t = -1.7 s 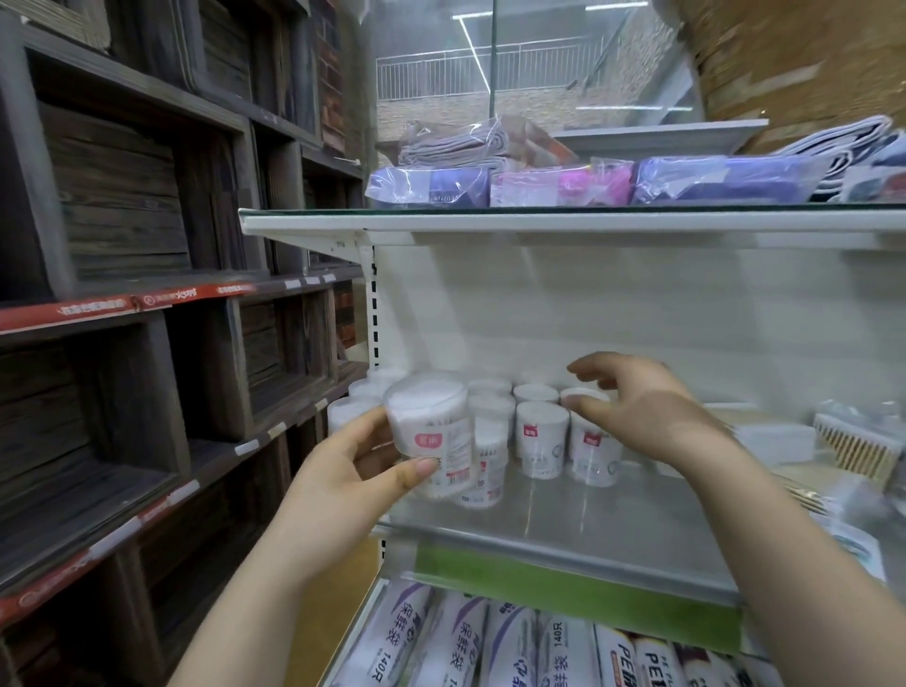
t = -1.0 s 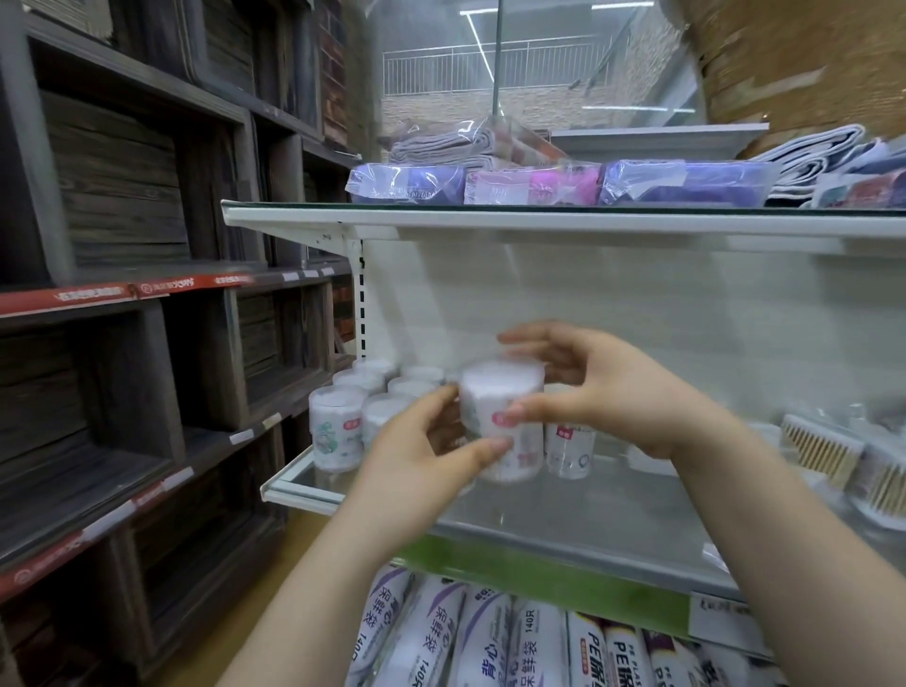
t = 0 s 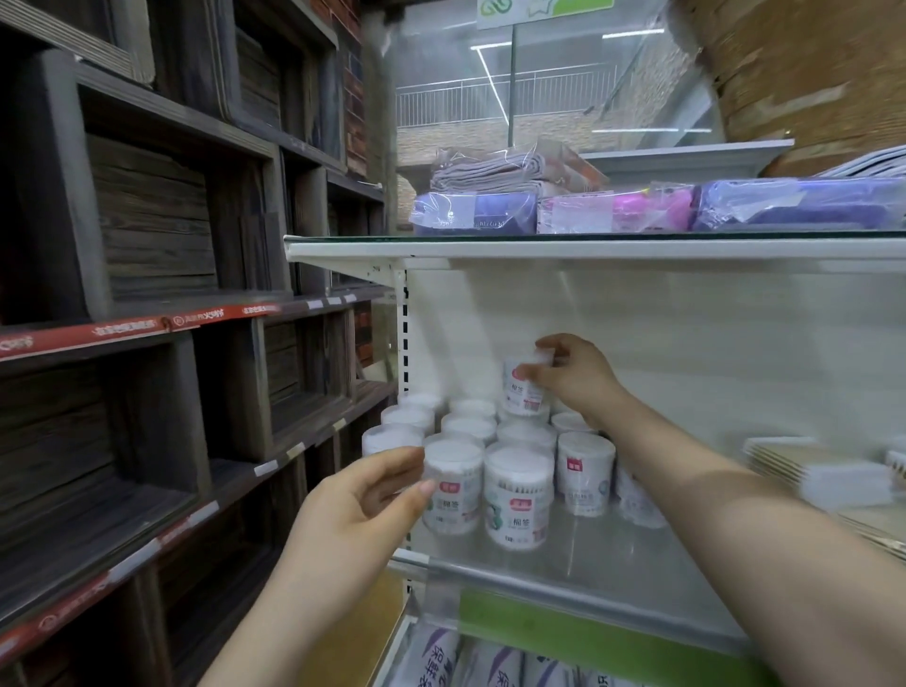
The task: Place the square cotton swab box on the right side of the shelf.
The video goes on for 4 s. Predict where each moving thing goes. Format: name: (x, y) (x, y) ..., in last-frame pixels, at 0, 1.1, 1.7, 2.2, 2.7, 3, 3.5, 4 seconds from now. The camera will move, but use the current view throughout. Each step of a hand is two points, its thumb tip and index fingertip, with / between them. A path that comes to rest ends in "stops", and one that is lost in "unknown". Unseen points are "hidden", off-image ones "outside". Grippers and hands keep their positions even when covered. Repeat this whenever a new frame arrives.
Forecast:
small round wrapped cotton swab pack: hidden outside outside outside outside outside (902, 520) (895, 527)
left hand: (430, 485)/(431, 447) (776, 525)/(757, 469) outside outside (885, 590)/outside outside outside/(854, 514) outside/(869, 508)
right hand: (516, 370)/(536, 344) (868, 552)/(866, 510) outside outside outside outside outside/(885, 493) outside/(859, 512)

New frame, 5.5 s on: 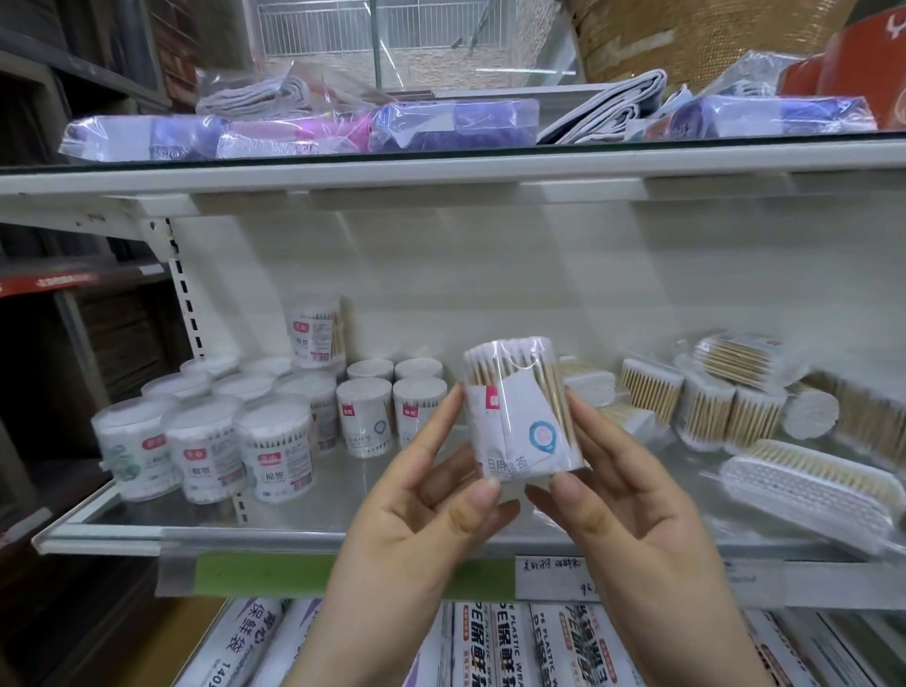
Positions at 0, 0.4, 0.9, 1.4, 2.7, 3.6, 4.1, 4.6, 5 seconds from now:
small round wrapped cotton swab pack: (521, 408) (515, 398) (504, 396) (519, 478) (433, 318) (466, 352) (462, 372) (458, 390) (468, 382)
left hand: (530, 514)/(478, 389) (518, 492)/(475, 379) (526, 496)/(480, 372) (527, 545)/(504, 438) (405, 486)/(401, 442) (378, 509)/(373, 460) (385, 511)/(379, 462) (391, 514)/(391, 482) (461, 498)/(457, 444)
right hand: (555, 505)/(562, 389) (566, 493)/(550, 389) (544, 453)/(515, 382) (528, 460)/(539, 401) (420, 310)/(443, 283) (462, 345)/(491, 321) (456, 366)/(485, 338) (445, 385)/(470, 359) (485, 355)/(506, 314)

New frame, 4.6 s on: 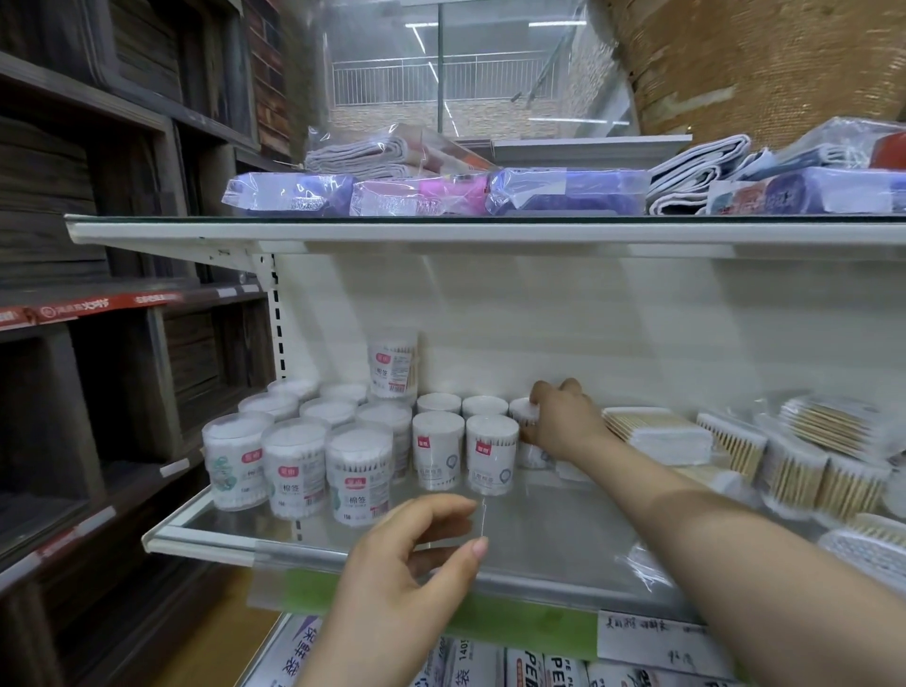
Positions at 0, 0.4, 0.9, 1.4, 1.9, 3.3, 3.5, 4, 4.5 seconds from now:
small round wrapped cotton swab pack: (529, 432) (542, 419) stops
small round cotton swab tub: (896, 492) (896, 492) (896, 492) outside outside (652, 458) (626, 489) (561, 443) (544, 452)
left hand: (481, 551)/(487, 520) (561, 544)/(551, 488) (699, 503)/(696, 477) (702, 499)/(710, 484) (695, 497)/(703, 481) (634, 483)/(592, 419) (648, 528)/(592, 444) (574, 487)/(510, 420) (529, 485)/(492, 449)
right hand: (513, 425)/(536, 401) (558, 399)/(579, 360) (868, 417)/(870, 414) (873, 473)/(883, 473) outside (656, 525)/(661, 476) (655, 562)/(648, 496) (547, 424)/(554, 393) (534, 445)/(539, 411)

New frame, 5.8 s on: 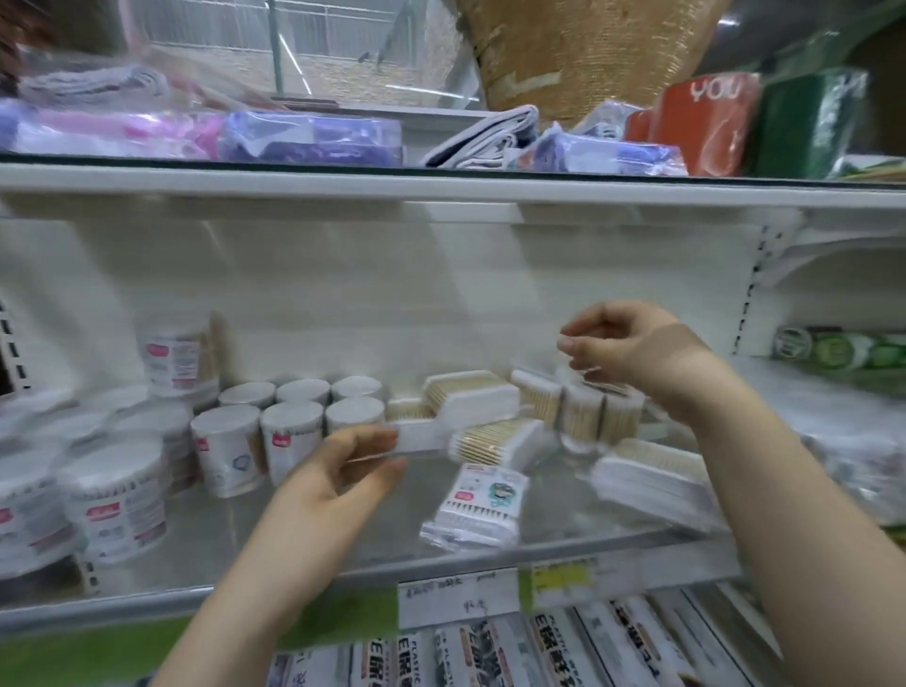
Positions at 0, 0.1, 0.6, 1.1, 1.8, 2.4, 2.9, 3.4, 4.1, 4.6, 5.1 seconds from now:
square cotton swab pack: (471, 398) (471, 398) (471, 398) (456, 394) (383, 395) (401, 408) (404, 430) (388, 451) (329, 485) (322, 483) (320, 482)
square cotton swab pack: (413, 424) (413, 424) (413, 424) (413, 424) (413, 424) (413, 424) (413, 424) (413, 424) (413, 424) (398, 421) (418, 401)
left hand: (403, 458)/(406, 440) (424, 458)/(429, 439) (465, 447)/(465, 424) (424, 436)/(426, 424) (362, 382)/(387, 382) (362, 425)/(338, 369) (356, 457)/(317, 380) (342, 482)/(284, 398) (292, 476)/(295, 454) (274, 471)/(284, 452) (276, 471)/(285, 452)
right hand: (558, 347)/(564, 339) (595, 363)/(597, 357) (630, 322)/(633, 306) (428, 420)/(464, 376) (352, 468)/(410, 365) (437, 422)/(384, 400) (416, 483)/(394, 420) (429, 428)/(416, 413) (441, 355)/(448, 341) (400, 448)/(402, 402) (438, 417)/(398, 398)

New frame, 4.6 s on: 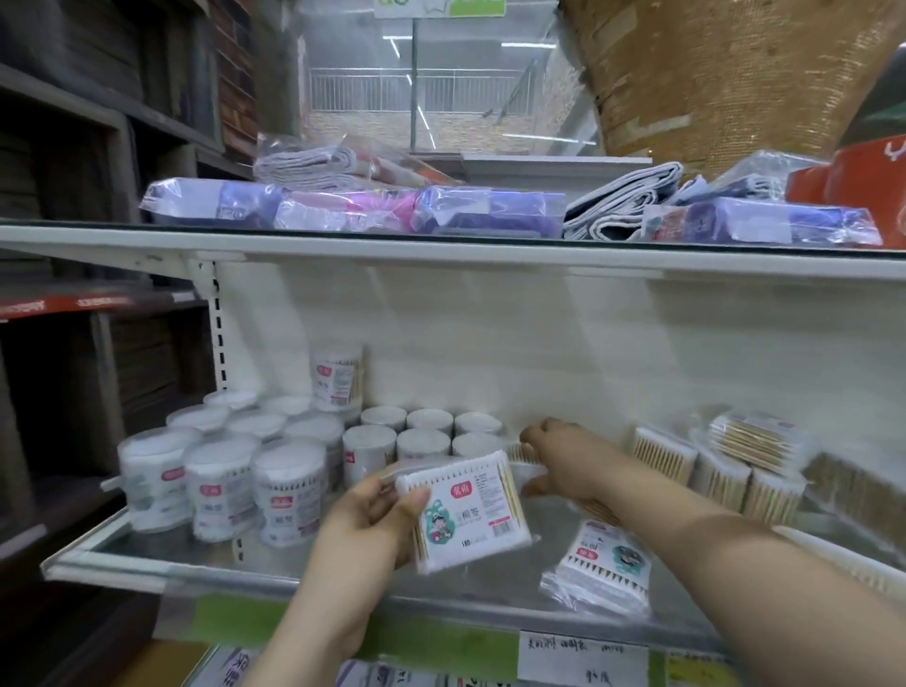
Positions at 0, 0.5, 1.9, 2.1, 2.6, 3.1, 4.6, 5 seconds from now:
square cotton swab pack: (466, 511) (465, 512) (498, 473) (499, 471) (585, 394) (567, 431) (535, 408) (557, 417)
square cotton swab pack: (525, 462) (549, 446) (622, 428) (622, 428) (697, 358) (687, 405) (576, 438) (562, 455)
left hand: (421, 492)/(428, 475) (423, 492)/(430, 476) (445, 452)/(446, 440) (446, 449)/(446, 434) (539, 384)/(529, 363) (539, 418)/(550, 407) (500, 413)/(515, 415) (490, 407)/(518, 407)
right hand: (519, 488)/(522, 442) (560, 464)/(521, 438) (631, 469)/(595, 419) (626, 467)/(596, 422) (686, 374)/(698, 370) (681, 426)/(690, 398) (584, 458)/(586, 432) (568, 474)/(579, 441)

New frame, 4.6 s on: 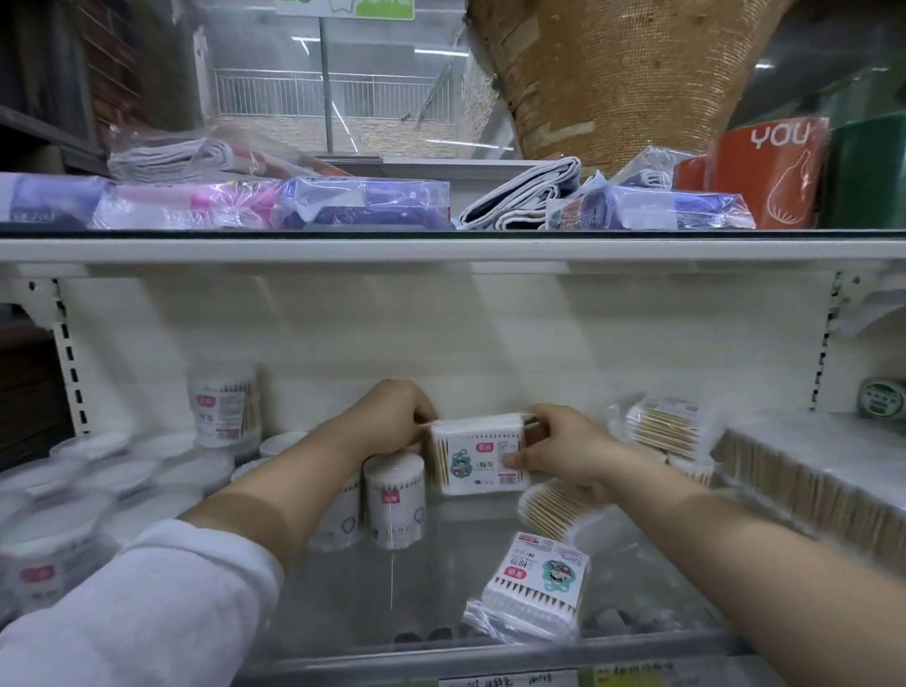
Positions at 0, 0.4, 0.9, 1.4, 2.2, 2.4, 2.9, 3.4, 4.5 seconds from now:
square cotton swab pack: (442, 424) (462, 432) (482, 439) stops
square cotton swab pack: (480, 456) (468, 476) (468, 480) (478, 502) stops
square cotton swab pack: (569, 514) (569, 514) (569, 514) (569, 514) (575, 470) (563, 426) (521, 425) (560, 463) (503, 423)
left hand: (419, 427)/(436, 428) (406, 423)/(438, 419) (475, 454)/(469, 435) (485, 421)/(484, 378) (482, 479)/(491, 456) (501, 469)/(487, 426) (487, 442)/(471, 404) (495, 417)/(466, 371) (458, 411)/(436, 358)
right hand: (507, 467)/(507, 438) (492, 486)/(502, 449) (500, 481)/(513, 443) (600, 544)/(532, 488) (591, 495)/(538, 413) (557, 474)/(552, 359) (554, 485)/(527, 380) (548, 394)/(530, 394) (536, 395)/(535, 378)

